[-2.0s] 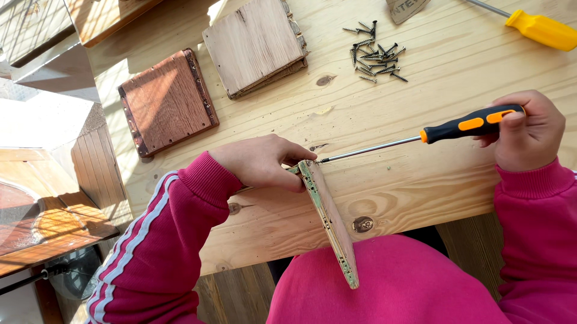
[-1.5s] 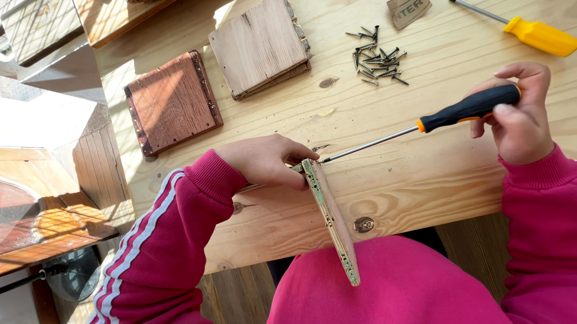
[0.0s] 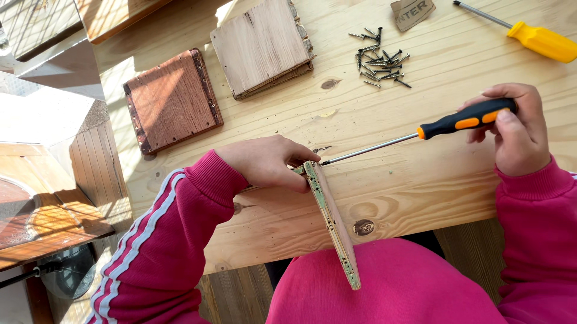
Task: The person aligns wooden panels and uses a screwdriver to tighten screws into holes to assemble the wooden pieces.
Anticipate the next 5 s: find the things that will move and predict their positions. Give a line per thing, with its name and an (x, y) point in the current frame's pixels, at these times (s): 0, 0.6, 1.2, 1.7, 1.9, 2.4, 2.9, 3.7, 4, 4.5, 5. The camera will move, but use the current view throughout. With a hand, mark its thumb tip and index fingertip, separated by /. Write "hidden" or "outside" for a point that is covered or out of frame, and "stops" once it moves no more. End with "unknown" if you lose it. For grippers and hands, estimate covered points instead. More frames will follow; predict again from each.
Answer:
black and orange screwdriver: (426, 132) (425, 136) (425, 141) (421, 135) (422, 140) (421, 138) (437, 144) (404, 128) stops
small dark screw: hidden hidden hidden hidden hidden hidden hidden hidden hidden (403, 61) (333, 146)
right hand: (503, 111)/(491, 98) (501, 119)/(489, 107) (502, 114)/(485, 110) (492, 119)/(489, 102) (481, 113)/(481, 114) (479, 125)/(481, 114) (489, 126)/(493, 119) (395, 91)/(404, 87) (395, 88)/(402, 81) (399, 86)/(404, 85) (340, 145)/(328, 134)

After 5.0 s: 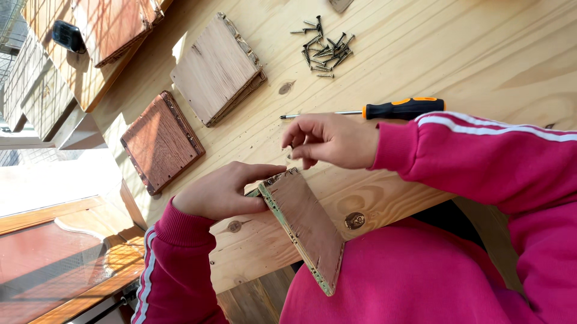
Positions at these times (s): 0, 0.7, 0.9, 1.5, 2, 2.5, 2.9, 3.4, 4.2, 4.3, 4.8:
L-shaped joined wooden panels: (299, 221) (299, 223) (298, 223) (298, 223) (299, 223) (298, 224) (300, 224) (297, 229) (289, 242) (294, 235) (296, 214)
small dark screw: (290, 154) (283, 171) (282, 173) (281, 174) (283, 174) (281, 174) (281, 174) (282, 180) (285, 202) (290, 190) (288, 167)
left hand: (266, 202)/(288, 172) (266, 205)/(290, 175) (266, 205)/(289, 175) (265, 205)/(289, 175) (266, 204)/(289, 175) (267, 204)/(289, 175) (267, 202)/(288, 177) (260, 208)/(259, 190) (253, 221)/(254, 213) (259, 210)/(255, 206) (265, 186)/(252, 185)
right hand: (296, 151)/(282, 144) (285, 171)/(285, 167) (285, 172)/(285, 167) (282, 172)/(284, 171) (286, 172)/(289, 169) (283, 173)/(287, 170) (279, 165)/(298, 176) (284, 179)/(287, 183) (294, 212)/(295, 195) (298, 195)/(294, 162) (426, 118)/(423, 95)

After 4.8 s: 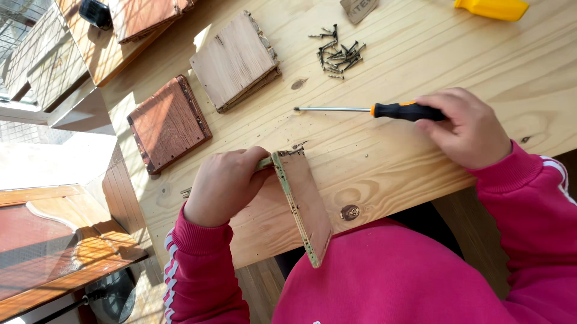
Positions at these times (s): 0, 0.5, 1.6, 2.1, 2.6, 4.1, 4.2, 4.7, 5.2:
black and orange screwdriver: (377, 110) (421, 99) (409, 107) (405, 82) (407, 89) (407, 90) (409, 91) (405, 89) (403, 91)
L-shaped joined wooden panels: (298, 197) (294, 186) (294, 179) stops
small dark screw: (295, 152) (294, 141) (295, 142) stops
left hand: (271, 167)/(259, 165) (270, 158)/(256, 157) (263, 160)/(254, 162) (261, 162)/(256, 163) stops
right hand: (423, 121)/(422, 100) (479, 68)/(496, 68) (462, 79)/(475, 73) (454, 34)/(446, 35) (453, 37)/(442, 49) (457, 40)/(447, 52) (460, 42)/(451, 51) (454, 55)/(447, 49) (452, 52)/(442, 52)

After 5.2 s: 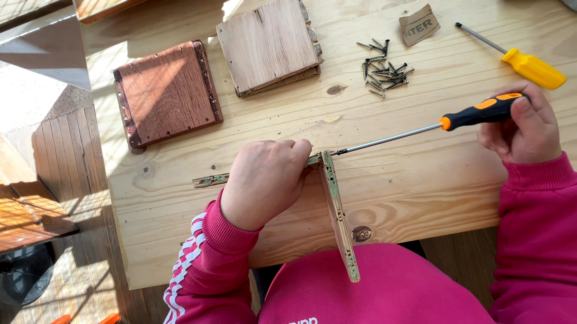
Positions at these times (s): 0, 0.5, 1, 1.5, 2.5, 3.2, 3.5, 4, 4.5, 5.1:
black and orange screwdriver: (448, 122) (451, 125) (450, 125) (448, 128) (458, 132) (459, 128) (445, 133) (452, 126) (455, 133) (455, 138)
right hand: (515, 100)/(499, 96) (531, 94)/(509, 98) (522, 96)/(509, 100) (471, 122)/(507, 96) (460, 138)/(478, 121) (453, 135)/(471, 114) (443, 155)/(462, 130) (444, 132)/(459, 120) (446, 135)/(457, 114) (447, 138)/(458, 119)

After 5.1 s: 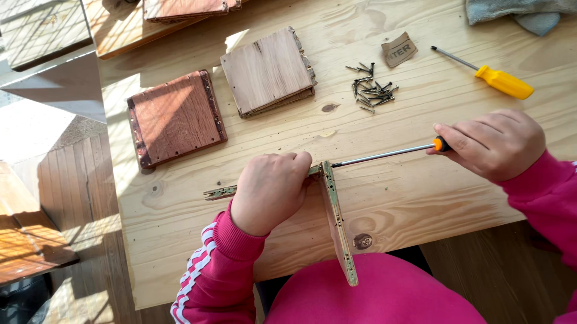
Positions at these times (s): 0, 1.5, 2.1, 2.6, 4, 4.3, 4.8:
black and orange screwdriver: (439, 144) (435, 137) (432, 134) (438, 137) (437, 139) stops
left hand: (293, 177)/(293, 178) (291, 175)/(296, 177) (292, 174)/(297, 177) (294, 174)/(298, 177) (295, 177)/(295, 178) (295, 176)/(295, 177) (306, 176)/(294, 177)
right hand: (431, 144)/(440, 127) (429, 144)/(430, 126) (426, 144)/(426, 124) (426, 142)/(437, 121) (425, 145)/(438, 126) (428, 150)/(441, 145) (425, 131)/(432, 126)

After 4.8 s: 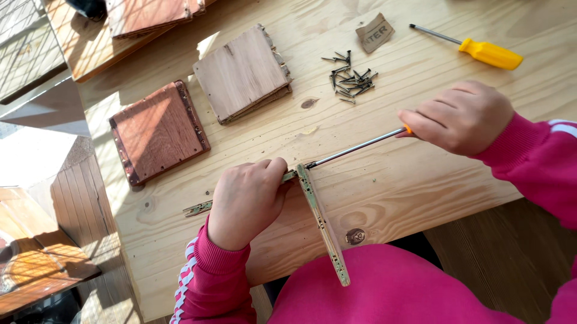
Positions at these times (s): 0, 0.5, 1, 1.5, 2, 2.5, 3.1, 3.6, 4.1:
black and orange screwdriver: (409, 130) (407, 127) (397, 133) (387, 127) (393, 130) (398, 134) (416, 137) (404, 139) (406, 134)
right hand: (400, 122)/(407, 115) (401, 155)/(421, 129) (381, 134)/(407, 129) (374, 141)/(383, 133) (361, 146)/(356, 146) (370, 141)/(337, 150) (378, 146)/(347, 143) (377, 144)/(337, 146) (379, 139)/(336, 147)

